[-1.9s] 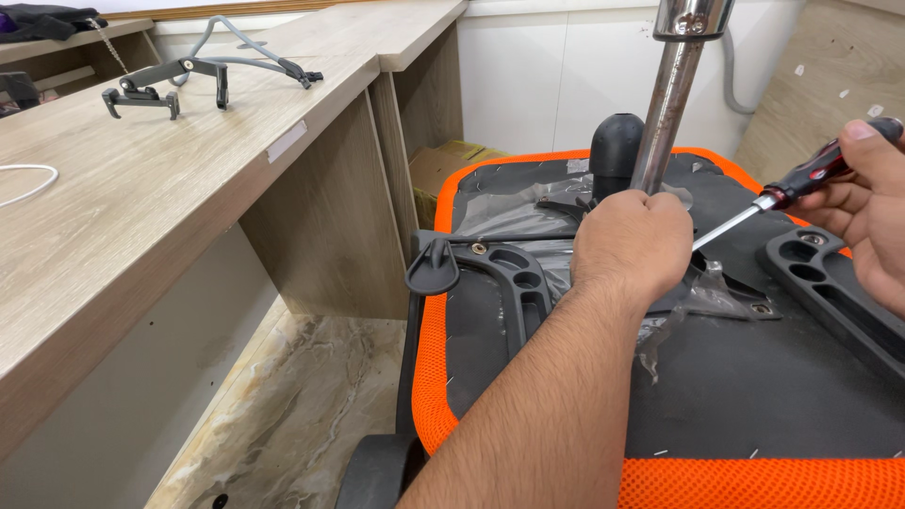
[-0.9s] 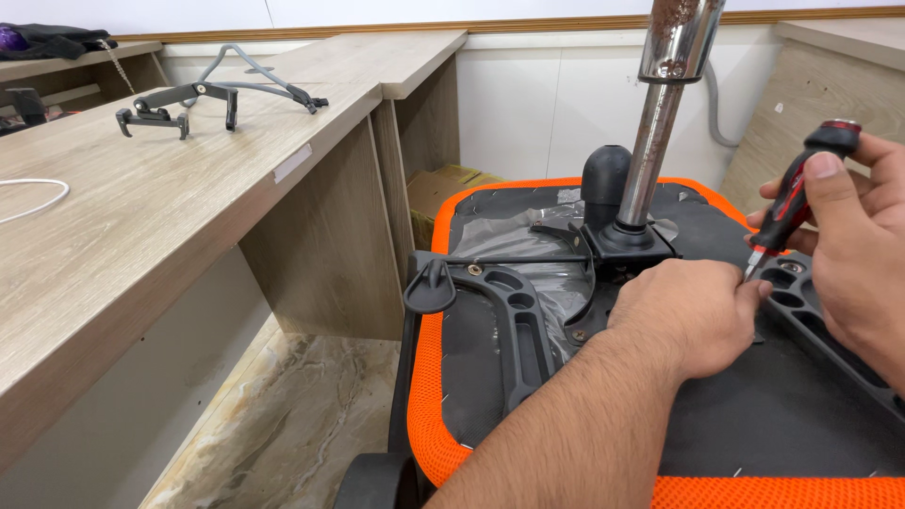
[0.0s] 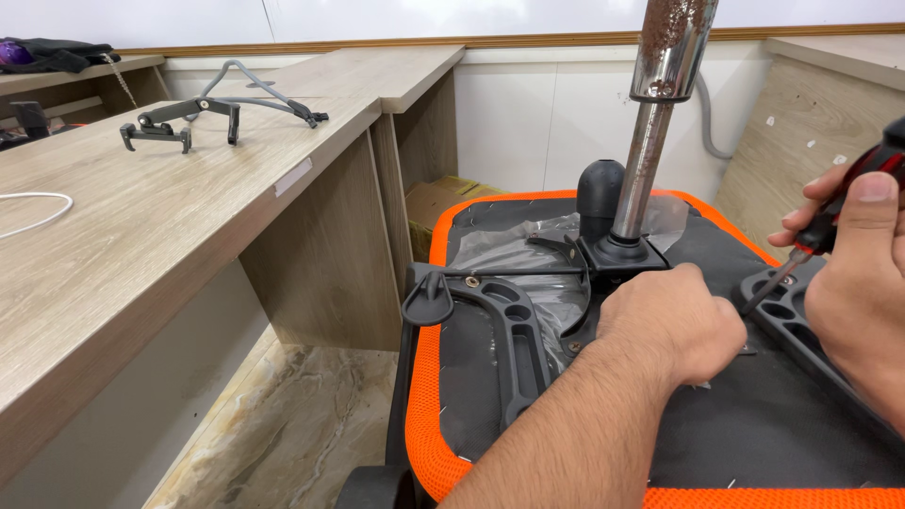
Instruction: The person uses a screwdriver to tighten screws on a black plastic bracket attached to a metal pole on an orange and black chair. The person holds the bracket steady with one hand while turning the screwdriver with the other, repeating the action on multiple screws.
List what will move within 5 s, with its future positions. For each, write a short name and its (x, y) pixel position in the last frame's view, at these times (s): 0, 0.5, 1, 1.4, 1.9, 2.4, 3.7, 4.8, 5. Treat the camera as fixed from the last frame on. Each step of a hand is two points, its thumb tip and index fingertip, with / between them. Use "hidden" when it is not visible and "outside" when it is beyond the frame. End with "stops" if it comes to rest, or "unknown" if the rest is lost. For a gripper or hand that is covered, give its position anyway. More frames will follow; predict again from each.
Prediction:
left hand: (714, 315)/(687, 311) (732, 329)/(729, 303) (693, 297)/(690, 282) (677, 311)/(693, 287) (679, 318)/(687, 287) (683, 316)/(688, 287) (650, 264)/(648, 264) (657, 285)/(648, 270) (652, 283)/(646, 269)
right hand: (880, 174)/(809, 210) (903, 196)/(839, 208) (845, 184)/(784, 210) (837, 180)/(785, 203) (849, 183)/(788, 186) (827, 144)/(751, 213) (703, 205)/(675, 219) (762, 183)/(752, 187) (775, 175)/(748, 187)

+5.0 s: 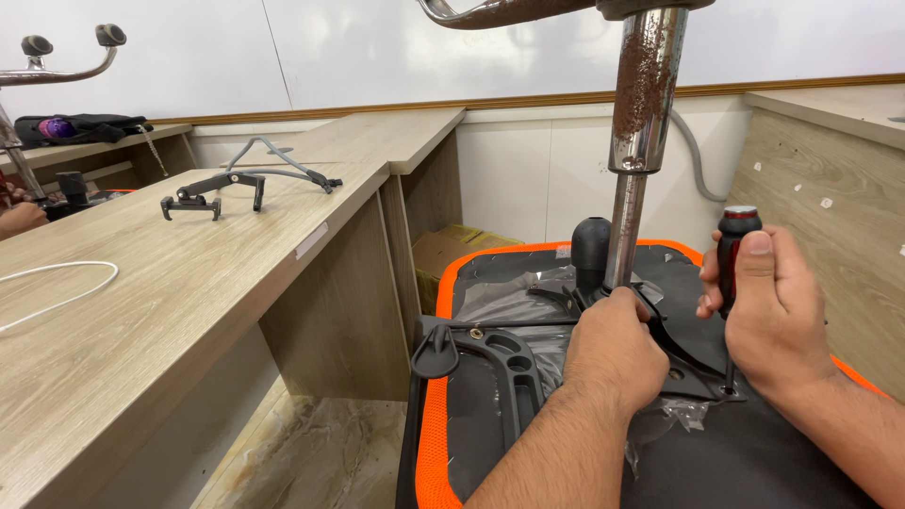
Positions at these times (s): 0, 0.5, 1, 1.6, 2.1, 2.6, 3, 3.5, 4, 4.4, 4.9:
left hand: (644, 333)/(639, 319) (648, 338)/(643, 322) (642, 353)/(642, 323) (644, 356)/(642, 323) (644, 347)/(642, 320) (647, 344)/(645, 322) (659, 327)/(647, 325) (667, 336)/(650, 333) (665, 335)/(648, 332) (640, 345)/(639, 306) (662, 335)/(645, 324)
right hand: (745, 233)/(724, 243) (745, 234)/(729, 237) (737, 236)/(732, 236) (747, 234)/(723, 243) (743, 233)/(726, 235) (731, 237)/(731, 234) (731, 239)/(727, 240) (722, 244)/(725, 242) (727, 240)/(720, 246) (769, 226)/(757, 233) (771, 224)/(785, 221)

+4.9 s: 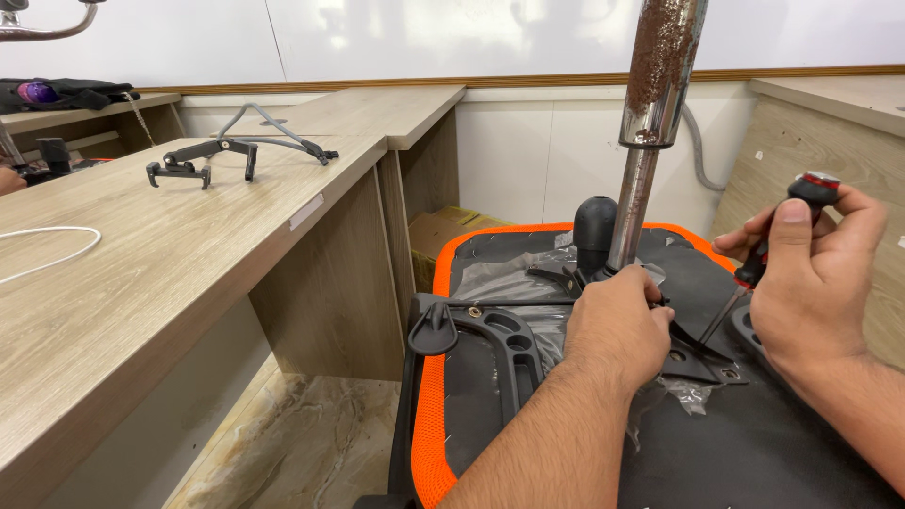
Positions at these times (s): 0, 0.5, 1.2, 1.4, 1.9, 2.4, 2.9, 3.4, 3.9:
left hand: (668, 315)/(650, 304) (652, 316)/(650, 303) (665, 320)/(668, 313) (664, 320)/(671, 311) (664, 318)/(673, 311) (655, 317)/(658, 304) (645, 327)/(636, 308) (638, 310)/(623, 285) (682, 317)/(659, 312)
right hand: (787, 202)/(801, 201) (765, 215)/(752, 218) (865, 207)/(739, 252) (836, 205)/(729, 239) (743, 217)/(711, 241) (725, 231)/(711, 245) (699, 251)/(690, 263) (723, 233)/(711, 258) (763, 206)/(749, 229)

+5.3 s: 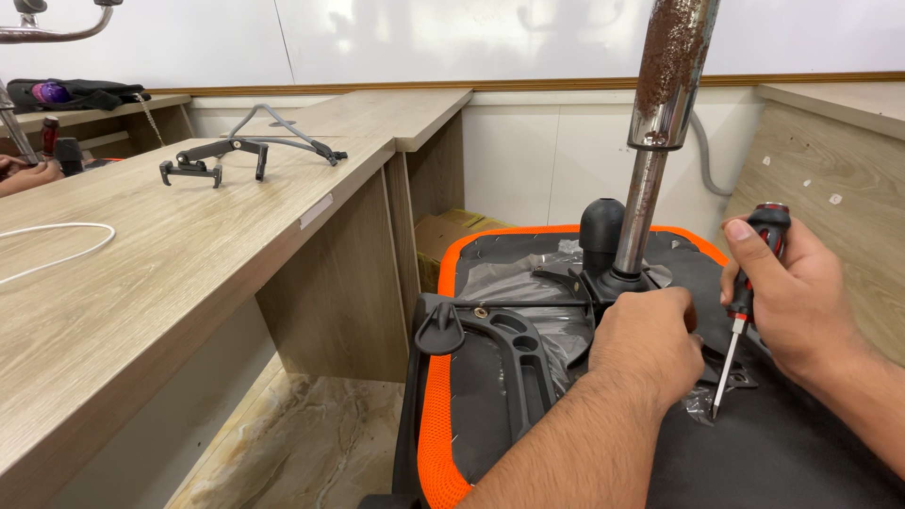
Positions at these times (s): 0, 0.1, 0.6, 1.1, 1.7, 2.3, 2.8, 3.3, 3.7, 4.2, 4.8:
left hand: (694, 347)/(687, 330) (697, 349)/(694, 331) (718, 368)/(722, 357) (718, 372)/(735, 359) (697, 351)/(708, 340) (698, 353)/(707, 339) (715, 378)/(732, 361) (717, 361)/(726, 349) (695, 352)/(702, 331) (707, 355)/(719, 345) (735, 374)/(745, 367)
right hand: (737, 229)/(730, 238) (749, 224)/(743, 229) (813, 202)/(814, 216) (830, 201)/(817, 212) (862, 199)/(844, 196) (826, 204)/(800, 223) (823, 205)/(797, 224) (848, 202)/(815, 230) (882, 233)/(857, 243) (878, 216)/(817, 252) (894, 222)/(832, 251)

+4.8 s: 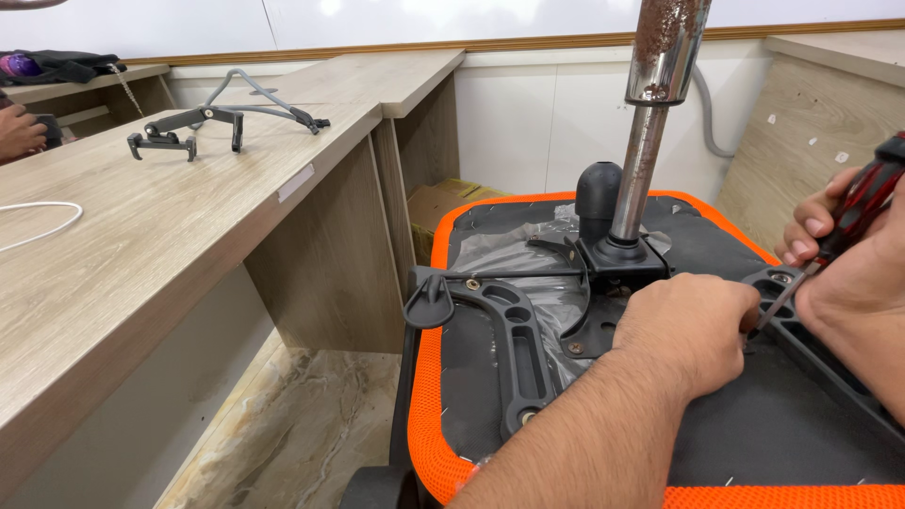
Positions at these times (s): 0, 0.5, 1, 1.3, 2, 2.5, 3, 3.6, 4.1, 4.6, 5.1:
left hand: (735, 341)/(746, 334) (753, 344)/(748, 338) (762, 347)/(734, 323) (756, 346)/(731, 313) (746, 346)/(735, 308) (772, 324)/(748, 308) (765, 331)/(749, 311) (756, 330)/(748, 309) (756, 333)/(750, 313) (755, 337)/(742, 312) (753, 339)/(739, 312)
right hand: outside/(841, 212) outside/(848, 199) (867, 156)/(824, 166) (829, 155)/(813, 161) (841, 150)/(826, 151) (757, 177)/(778, 172) (771, 174)/(789, 177) (789, 167)/(760, 179) (774, 172)/(757, 179) (762, 179)/(751, 195) (753, 185)/(754, 195)

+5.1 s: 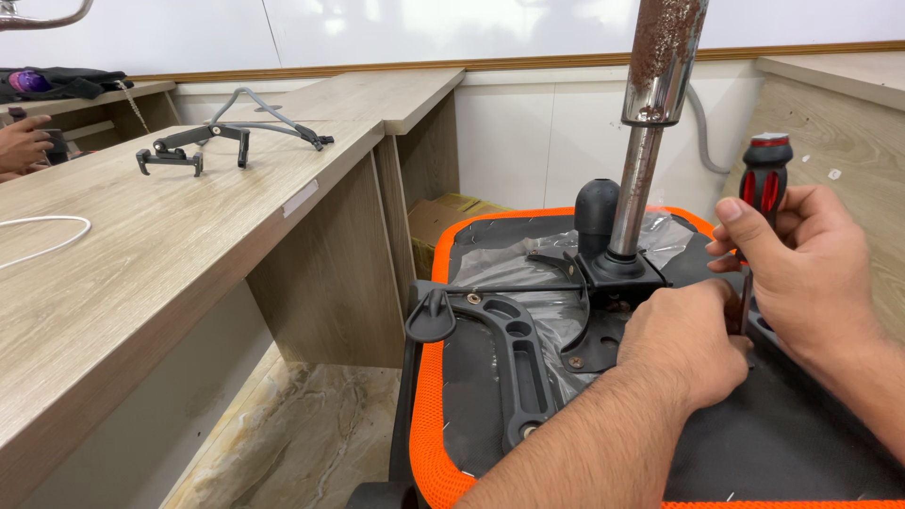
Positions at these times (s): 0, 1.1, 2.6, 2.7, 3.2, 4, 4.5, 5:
right hand: (741, 205)/(743, 214) (750, 201)/(742, 209) (754, 195)/(737, 205) (747, 195)/(737, 206) (729, 210)/(729, 211) (759, 197)/(734, 210) (762, 197)/(754, 207) (781, 190)/(761, 199)

